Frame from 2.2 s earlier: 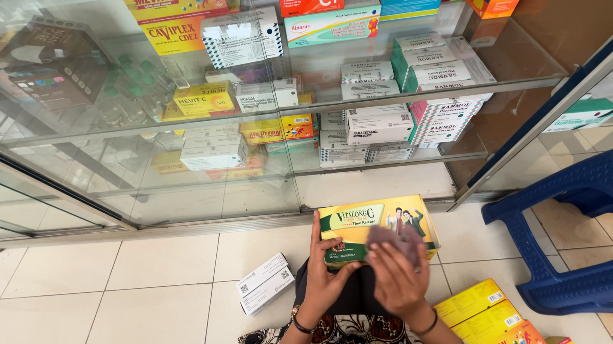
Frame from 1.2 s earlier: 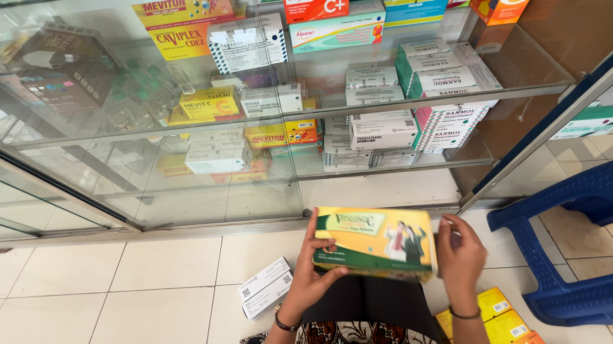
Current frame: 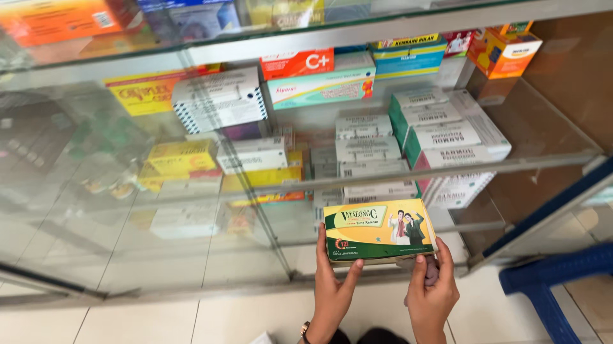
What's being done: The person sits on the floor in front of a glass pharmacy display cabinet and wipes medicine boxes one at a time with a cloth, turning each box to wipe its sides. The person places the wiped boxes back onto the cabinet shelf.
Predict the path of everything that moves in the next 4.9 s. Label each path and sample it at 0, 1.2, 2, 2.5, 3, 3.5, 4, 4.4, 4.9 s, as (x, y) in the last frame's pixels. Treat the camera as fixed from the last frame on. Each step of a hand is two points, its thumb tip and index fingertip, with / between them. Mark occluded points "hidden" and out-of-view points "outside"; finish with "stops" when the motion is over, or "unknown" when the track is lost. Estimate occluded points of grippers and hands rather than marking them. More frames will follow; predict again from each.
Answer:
yellow and green Vitalong C box: (378, 230) (382, 178) (381, 165) stops
purple-grey cloth: (429, 273) (411, 212) (385, 314) outside outside outside outside outside outside
white Paracetamol box: (261, 339) (261, 339) (261, 339) (261, 339) outside outside outside (301, 313) (368, 343)
left hand: (360, 261)/(320, 227) (366, 192)/(334, 173) (340, 298)/(337, 273) outside outside outside outside outside/(247, 333) outside
right hand: (421, 258)/(437, 242) (403, 203)/(425, 188) (402, 287)/(393, 269) (296, 327)/(293, 307) outside/(254, 316) outside/(235, 339) outside/(235, 330) outside/(315, 306) outside

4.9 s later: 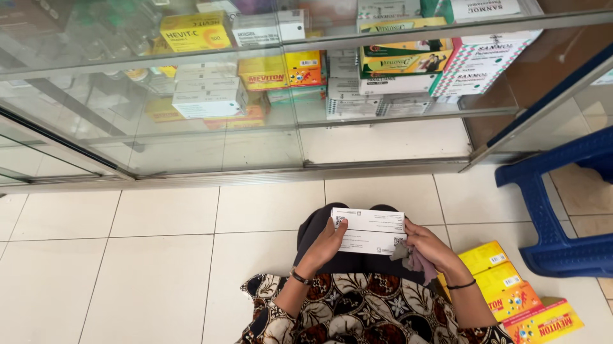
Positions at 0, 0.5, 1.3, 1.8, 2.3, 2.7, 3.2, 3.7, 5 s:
purple-grey cloth: (415, 260) (421, 267) (448, 241) (412, 188) (438, 177) (446, 208) (453, 207) (442, 208) (374, 242)
white Paracetamol box: (368, 221) (366, 231) (386, 199) (389, 194) (381, 200) (387, 200) (391, 211) (385, 212) (352, 222)
white Paracetamol box: (369, 243) (368, 255) (373, 258) stops
left hand: (347, 217)/(334, 214) (347, 225)/(333, 233) (362, 228)/(338, 200) (360, 204)/(346, 181) (330, 201)/(339, 188) (333, 197)/(343, 184) (336, 195)/(349, 186) (324, 189)/(344, 180) (330, 196)/(356, 191)
right hand: (401, 238)/(396, 213) (404, 242)/(393, 228) (452, 211)/(439, 190) (409, 191)/(429, 162) (403, 194)/(399, 179) (454, 175)/(433, 163) (447, 174)/(434, 181) (457, 192)/(437, 174) (367, 236)/(364, 187)

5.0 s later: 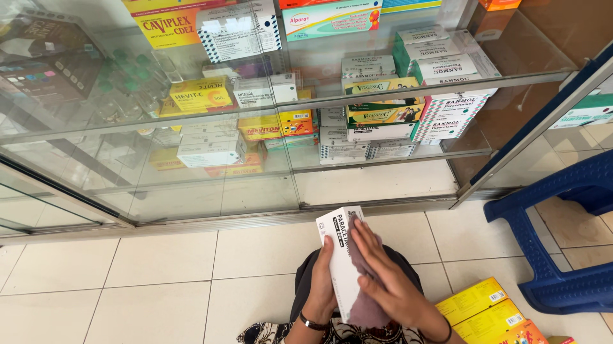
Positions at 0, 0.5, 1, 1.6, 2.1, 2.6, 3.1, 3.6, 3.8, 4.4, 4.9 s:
purple-grey cloth: (367, 282) (361, 253) (363, 295) (363, 262) (368, 289) (385, 285) (394, 306) (351, 305) (350, 299) (390, 277) (379, 294)
white Paracetamol box: (349, 264) (355, 272) (354, 267) (351, 270) (340, 250) (347, 257) (364, 259) (372, 259) (372, 260) (376, 260) (377, 262)
left hand: (325, 238)/(350, 233) (329, 239)/(347, 236) (334, 240)/(336, 222) (334, 255)/(349, 241) (313, 239)/(351, 231) (319, 246)/(361, 236) (337, 251)/(342, 230) (348, 258)/(363, 237) (357, 263)/(367, 239) (360, 259)/(353, 232) (357, 261)/(372, 241)
right hand: (360, 276)/(354, 229) (363, 240)/(364, 207) (361, 298)/(370, 251) (362, 249)/(369, 211) (348, 304)/(371, 258) (385, 293)/(384, 273) (373, 316)/(393, 281) (358, 314)/(347, 298) (355, 318)/(350, 278) (410, 261)/(400, 238) (377, 300)/(409, 260)

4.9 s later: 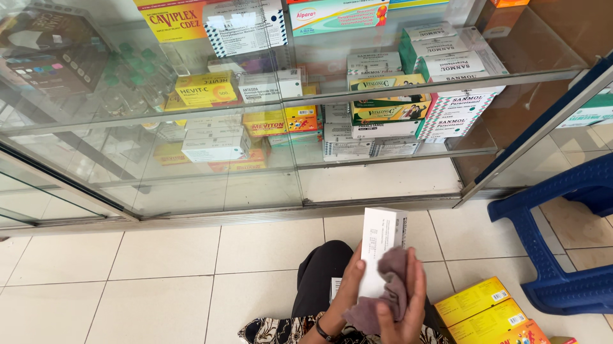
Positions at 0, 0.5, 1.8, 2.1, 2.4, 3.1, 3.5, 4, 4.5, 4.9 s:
purple-grey cloth: (383, 291) (368, 238) (412, 267) (406, 215) (372, 269) (375, 246) (373, 283) (405, 272) (423, 278) (429, 278)
white Paracetamol box: (381, 260) (384, 262) (385, 272) (377, 263) (359, 247) (351, 247) (333, 238) (353, 249) (359, 257) (372, 241)
left hand: (361, 258)/(376, 238) (370, 261)/(375, 246) (367, 271)/(381, 252) (352, 259)/(373, 252) (335, 243)/(359, 240) (328, 247)/(350, 239) (312, 257)/(330, 237) (350, 267)/(332, 246) (379, 275)/(334, 228) (360, 274)/(330, 206)
right hand: (381, 297)/(414, 258) (373, 259)/(376, 228) (420, 244)/(407, 238) (418, 209)/(413, 192) (374, 261)/(380, 228) (374, 226)/(373, 197) (383, 268)/(383, 241) (440, 265)/(420, 254) (430, 236)/(415, 234) (423, 242)/(412, 227)

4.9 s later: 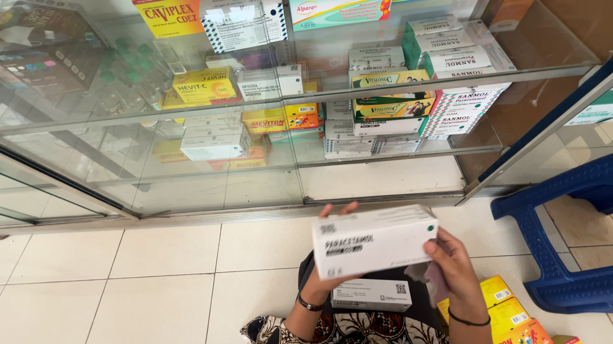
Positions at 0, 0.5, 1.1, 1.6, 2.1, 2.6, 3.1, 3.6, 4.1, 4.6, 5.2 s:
purple-grey cloth: (433, 279) (427, 217) (406, 174) (402, 167) (401, 161) (405, 172) (405, 300) (398, 304) (427, 230) (379, 227) (411, 211)
white Paracetamol box: (375, 242) (397, 178) (393, 141) (390, 135) (389, 129) stops
white Paracetamol box: (372, 294) (372, 294) hidden hidden hidden hidden (367, 292) (365, 285) (383, 216) (386, 200) (380, 213)
left hand: (363, 276)/(332, 207) (370, 201)/(346, 174) (374, 160)/(355, 144) (372, 155)/(355, 137) (373, 150)/(355, 133) (371, 158)/(345, 138) (333, 271)/(310, 267) (336, 266)/(329, 265) (334, 213)/(335, 198) (343, 237)/(339, 208) (340, 237)/(338, 218)
right hand: (426, 243)/(416, 226) (433, 190)/(448, 176) (415, 155)/(433, 138) (413, 150)/(426, 136) (412, 144)/(426, 128) (414, 155)/(428, 141) (390, 276)/(404, 278) (391, 268)/(397, 278) (428, 205)/(440, 188) (349, 250)/(367, 237) (404, 214)/(402, 201)

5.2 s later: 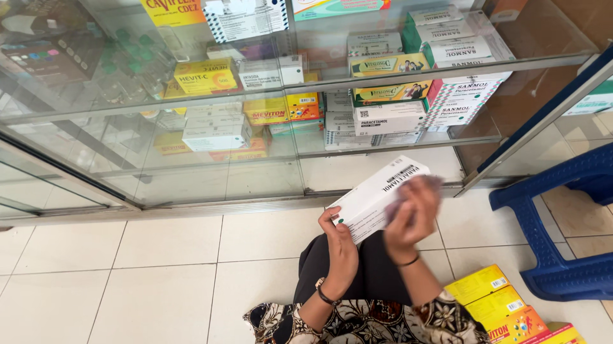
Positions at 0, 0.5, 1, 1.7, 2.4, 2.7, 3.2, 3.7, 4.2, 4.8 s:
purple-grey cloth: (410, 199) (385, 187) (356, 210) (350, 214) (393, 215) (390, 226) (372, 221) (341, 205) (355, 246) (327, 215)
white Paracetamol box: (379, 199) (364, 194) (344, 180) (353, 223) (342, 214) (338, 219) (342, 217) (346, 233) (333, 221) (340, 237)
left hand: (339, 225)/(338, 207) (325, 216)/(328, 205) (351, 217)/(338, 209) (329, 214)/(341, 199) (314, 226)/(335, 199) (329, 237)/(337, 205) (342, 229)/(353, 212) (311, 225)/(340, 204) (300, 210)/(321, 195) (316, 215)/(335, 199)
right hand: (403, 202)/(400, 189) (389, 180)/(379, 171) (362, 200)/(364, 175) (347, 205)/(348, 169) (406, 215)/(401, 195) (401, 206)/(385, 194) (350, 221)/(363, 201) (337, 210)/(332, 170) (347, 254)/(349, 215) (317, 217)/(319, 177)

